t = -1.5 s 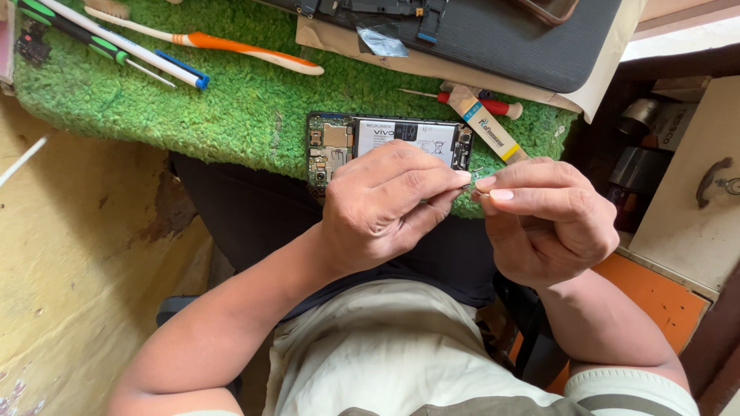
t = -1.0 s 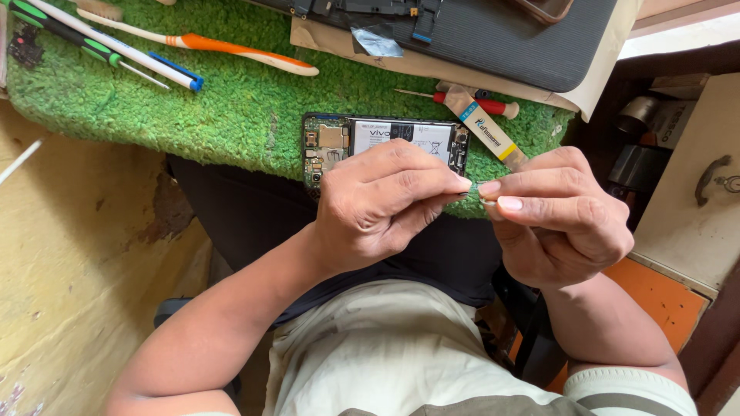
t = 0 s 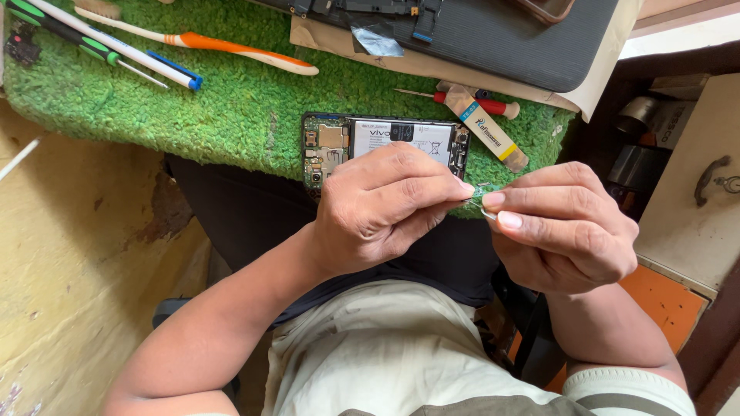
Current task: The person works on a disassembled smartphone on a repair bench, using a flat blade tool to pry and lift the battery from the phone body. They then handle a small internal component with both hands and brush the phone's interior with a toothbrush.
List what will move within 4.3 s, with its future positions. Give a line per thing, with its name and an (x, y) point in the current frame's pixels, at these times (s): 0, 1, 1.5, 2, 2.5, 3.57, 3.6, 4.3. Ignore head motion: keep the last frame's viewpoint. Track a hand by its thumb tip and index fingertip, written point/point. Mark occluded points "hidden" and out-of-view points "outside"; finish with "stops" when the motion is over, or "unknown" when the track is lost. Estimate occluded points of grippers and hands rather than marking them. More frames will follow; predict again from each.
small green circuit board: (479, 193) (481, 197) (480, 196) (480, 200) (482, 202) (473, 204) (474, 205) (485, 208)
left hand: (456, 199)/(465, 187) (457, 206)/(466, 192) (458, 206)/(466, 192) (460, 209)/(466, 195) (457, 209)/(465, 196) (458, 210)/(464, 196) stops
right hand: (490, 204)/(509, 210) (491, 202)/(504, 210) (483, 208)/(497, 213) (485, 210)/(499, 215) (490, 206)/(505, 214) (494, 206)/(508, 196) (493, 209)/(508, 197) (505, 198)/(524, 200)

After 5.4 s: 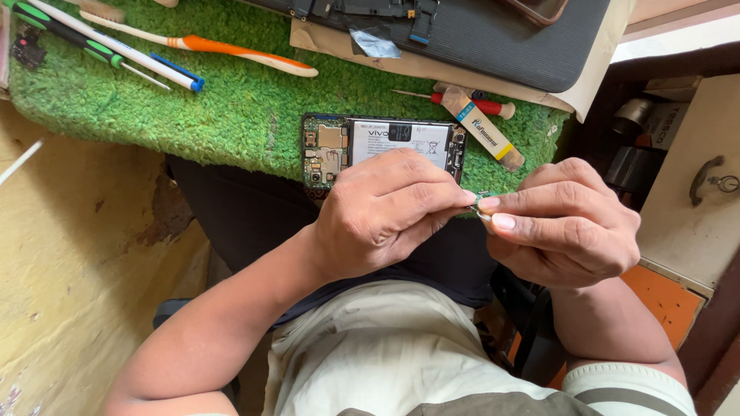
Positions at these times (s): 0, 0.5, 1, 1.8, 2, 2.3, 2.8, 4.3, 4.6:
small green circuit board: (478, 201) (475, 212) (482, 209) (478, 213) (479, 214) (481, 215) (480, 199) (459, 194) (478, 192)
thin flat metal blade: (483, 215) (486, 219) (496, 217) (490, 225) (492, 225) (497, 225) (500, 227) (515, 188) (493, 208)
left hand: (457, 208)/(464, 193) (462, 211)/(466, 199) (462, 213)/(466, 201) (465, 218)/(468, 206) (464, 222)/(468, 207) (465, 221)/(469, 207) (459, 208)/(465, 195) (450, 205)/(454, 190) (453, 200)/(458, 183)
right hand: (485, 214)/(502, 213) (483, 213)/(508, 215) (498, 212)/(525, 213) (487, 223)/(511, 220) (491, 223)/(514, 221) (497, 224)/(522, 222) (512, 226)/(536, 221) (516, 185)/(544, 193) (493, 204)/(521, 201)

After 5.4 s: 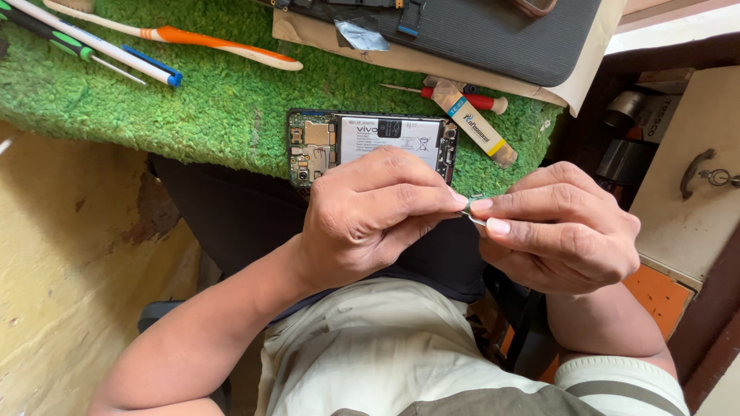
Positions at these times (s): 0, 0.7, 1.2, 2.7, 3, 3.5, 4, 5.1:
thin flat metal blade: (475, 220) (491, 231) (488, 217) (474, 213) (475, 217) (494, 216) (490, 224) (476, 206)
right hand: (474, 219)/(496, 218) (489, 228)/(523, 220) (486, 216)/(513, 208) (472, 208)/(497, 203) (481, 213)/(510, 208) (494, 209)/(523, 205) (487, 219)/(518, 214) (482, 206)/(499, 195)

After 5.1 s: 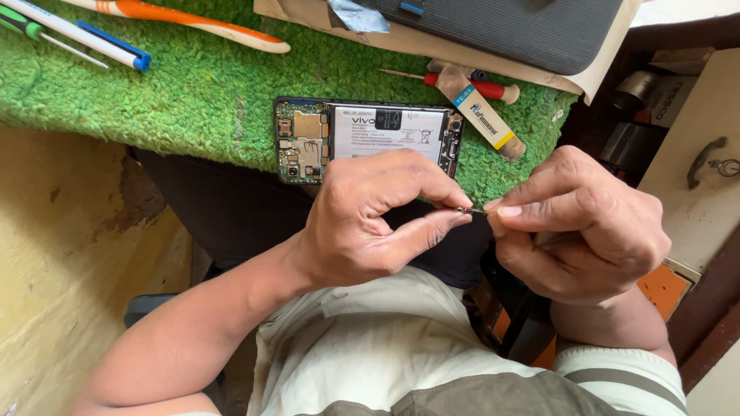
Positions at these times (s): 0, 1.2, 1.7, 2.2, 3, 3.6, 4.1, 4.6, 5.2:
small green circuit board: (469, 210) (486, 196) (478, 209) (468, 218) (481, 223) (484, 223) (482, 222) (488, 221) (490, 218)
thin flat metal blade: (483, 211) (489, 224) (485, 223) (482, 226) (497, 238) (509, 232) (504, 232) (497, 244) (491, 244)
left hand: (457, 219)/(457, 204) (451, 223)/(458, 214) (454, 220)/(462, 205) (456, 227)/(459, 213) (446, 228)/(464, 222) (445, 229)/(464, 221) (453, 230)/(462, 221) (446, 228)/(463, 222) (454, 229)/(468, 221)
right hand: (489, 211)/(510, 203) (487, 217)/(513, 222) (488, 214)/(511, 216) (489, 220)/(513, 221) (495, 228)/(528, 233) (504, 222)/(541, 225) (501, 222)/(538, 225) (492, 240)/(527, 244) (490, 239)/(521, 240)

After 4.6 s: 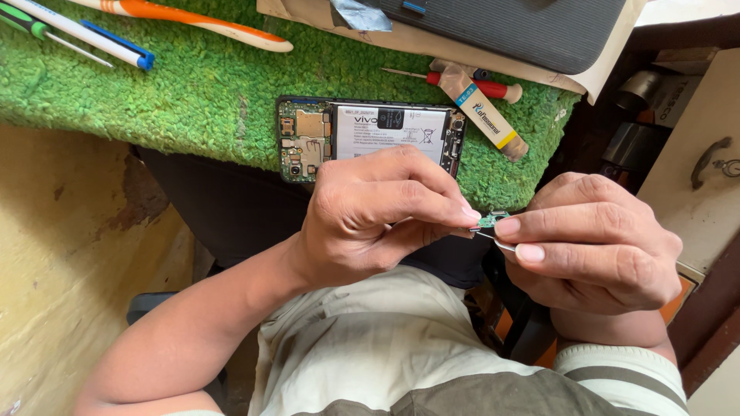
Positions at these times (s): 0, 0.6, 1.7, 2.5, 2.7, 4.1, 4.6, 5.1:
small green circuit board: (490, 220) (492, 216) (480, 196) (461, 164) (464, 166) (424, 156) stops
thin flat metal blade: (499, 243) (493, 242) (487, 227) (543, 80) (544, 64) hidden hidden (434, 158)
left hand: (449, 227)/(466, 220) (457, 228)/(471, 219) (419, 235)/(453, 206) (421, 202)/(442, 173) (422, 201)/(446, 176) (403, 194)/(405, 174) (404, 195)/(400, 182) (404, 191)/(406, 176)
right hand: (495, 238)/(530, 242) (493, 237)/(524, 238) (489, 216)/(516, 219) (555, 88)/(574, 88) (556, 61)/(572, 71) (440, 163)/(444, 152) (442, 165)/(447, 153) (446, 162)/(449, 152)

